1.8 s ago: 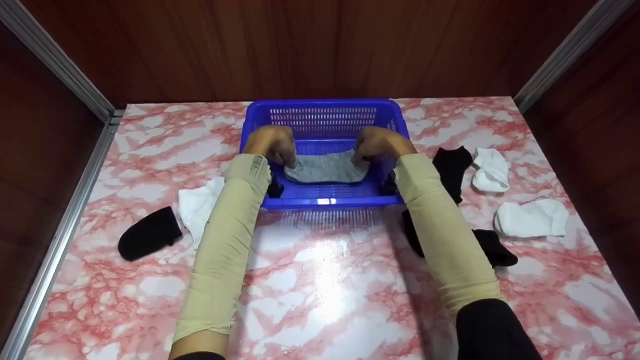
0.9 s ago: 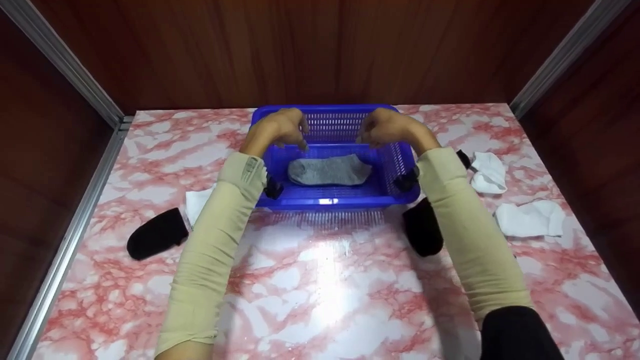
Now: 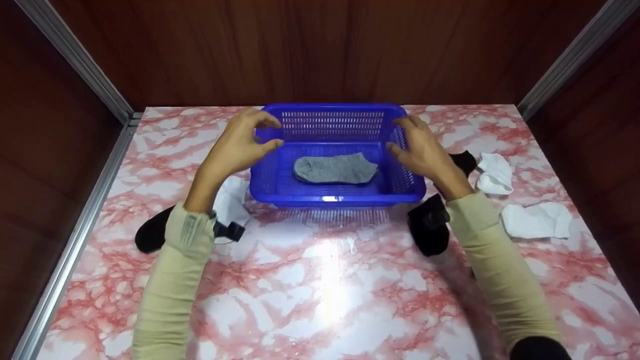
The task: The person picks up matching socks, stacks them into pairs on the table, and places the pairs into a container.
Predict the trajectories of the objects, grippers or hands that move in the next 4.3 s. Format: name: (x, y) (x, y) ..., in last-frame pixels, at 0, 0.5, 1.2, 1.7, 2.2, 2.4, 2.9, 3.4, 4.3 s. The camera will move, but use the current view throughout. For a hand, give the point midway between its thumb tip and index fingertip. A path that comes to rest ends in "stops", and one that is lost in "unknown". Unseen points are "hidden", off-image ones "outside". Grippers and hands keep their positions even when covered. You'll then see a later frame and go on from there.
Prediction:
white ankle sock: (231, 207) (231, 207) (228, 219) (229, 219) (237, 223) (247, 225) (260, 235) (290, 259) (319, 257)
left hand: (285, 132) (245, 155) (233, 196) (233, 198) (242, 199) (252, 202) (268, 211) (303, 235) (313, 237)
right hand: (397, 130) (397, 136) (397, 137) (397, 138) (397, 138) (397, 138) (398, 135) (392, 147) (361, 229)

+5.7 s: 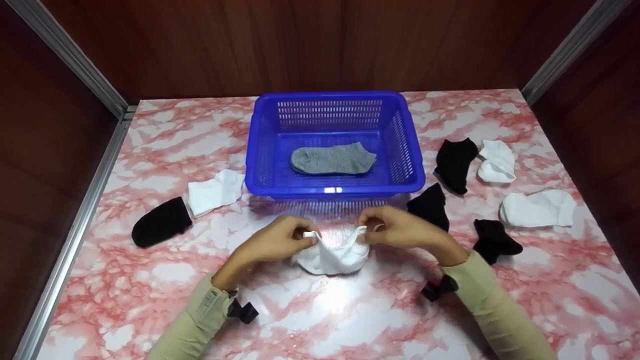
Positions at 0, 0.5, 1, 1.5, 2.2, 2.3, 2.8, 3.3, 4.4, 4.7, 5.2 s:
left hand: (324, 237) (315, 236) (312, 232) (310, 239) (308, 238) (307, 237) (298, 228) (292, 220) (281, 139) (266, 130) (267, 128)
right hand: (365, 235) (374, 235) (381, 238) (383, 237) (384, 235) (384, 232) (386, 220) (398, 202) (490, 170) (511, 172) (532, 178)

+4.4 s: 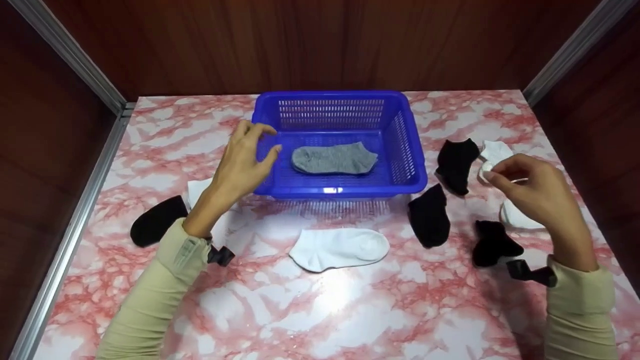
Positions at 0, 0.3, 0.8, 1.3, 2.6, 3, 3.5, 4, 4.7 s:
white ankle sock: (518, 216) (518, 216) (518, 216) (526, 209) (519, 200) (506, 195) (472, 202) (427, 220) (364, 244)
left hand: (283, 138) (268, 129) (268, 127) (268, 131) stops
right hand: (493, 171) (513, 173) (534, 180) (538, 197) (528, 198) (516, 192) (491, 192) (443, 206) (380, 233)

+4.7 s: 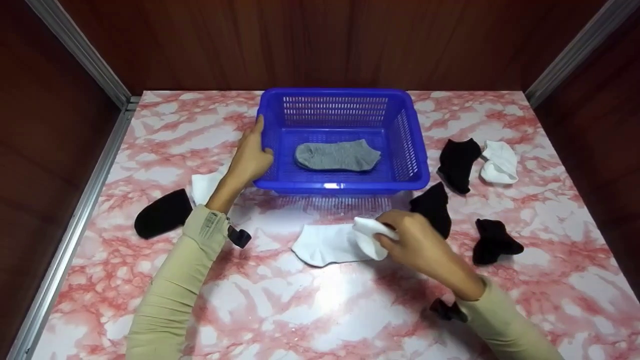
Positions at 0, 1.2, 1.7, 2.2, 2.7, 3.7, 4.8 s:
white ankle sock: (371, 237) (369, 247) (365, 245) (371, 245) (360, 247) (359, 245) (374, 234)
left hand: (268, 128) (297, 160) (350, 235) (355, 241) (336, 229) (338, 249) (347, 220)
right hand: (383, 229) (394, 228) (394, 237) (395, 229) (399, 233) (394, 254) (407, 216)

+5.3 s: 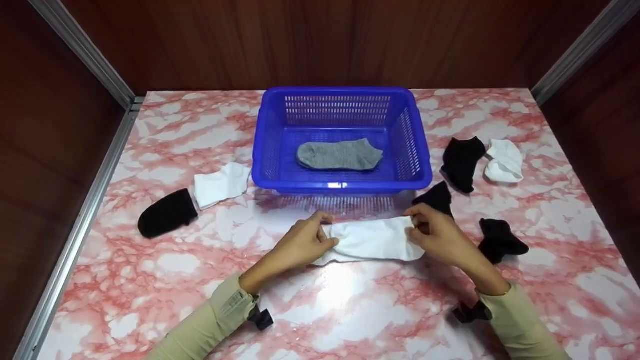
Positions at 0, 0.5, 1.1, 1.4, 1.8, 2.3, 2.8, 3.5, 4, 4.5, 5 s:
white ankle sock: (330, 258) (330, 258) (330, 258) (330, 258) (330, 258) (330, 258) (330, 258) (330, 258) (330, 258) (338, 250) (340, 250)
white ankle sock: (374, 239) (374, 238) (355, 245) (346, 244) (341, 238) (343, 242) (349, 231) (343, 234) (341, 240) stops
left hand: (342, 226) (358, 232) (363, 226) (357, 230) (351, 223) (354, 220) (335, 205) (317, 225) (314, 229) (317, 220) (319, 221)
right hand: (411, 219) (393, 218) (362, 225) (370, 218) (358, 230) (354, 229) (366, 231) (383, 225) stops

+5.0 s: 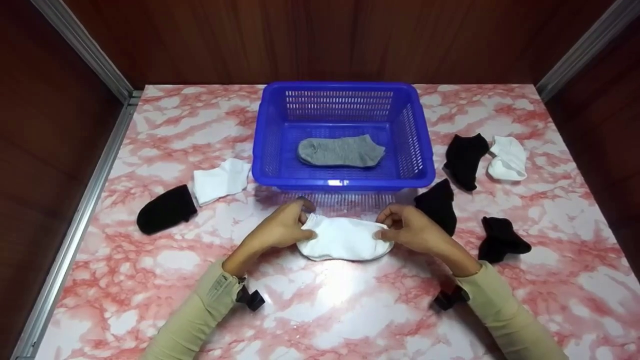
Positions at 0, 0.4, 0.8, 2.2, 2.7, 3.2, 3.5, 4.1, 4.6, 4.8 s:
white ankle sock: (342, 250) (342, 242) (341, 242) (345, 219) (342, 201) (340, 179) (341, 169) (340, 147) (339, 137) (339, 135)
white ankle sock: (345, 237) (343, 229) (342, 230) (349, 203) (347, 185) (343, 167) (342, 156) (340, 135) (339, 126) (338, 126)
left hand: (320, 219) (314, 219) (314, 214) (317, 189) (315, 172) (312, 154) (312, 144) (310, 124) (311, 113) (311, 115)
right hand: (383, 227) (383, 226) (383, 223) (397, 197) (397, 178) (393, 159) (390, 147) (386, 126) (381, 120) (382, 118)

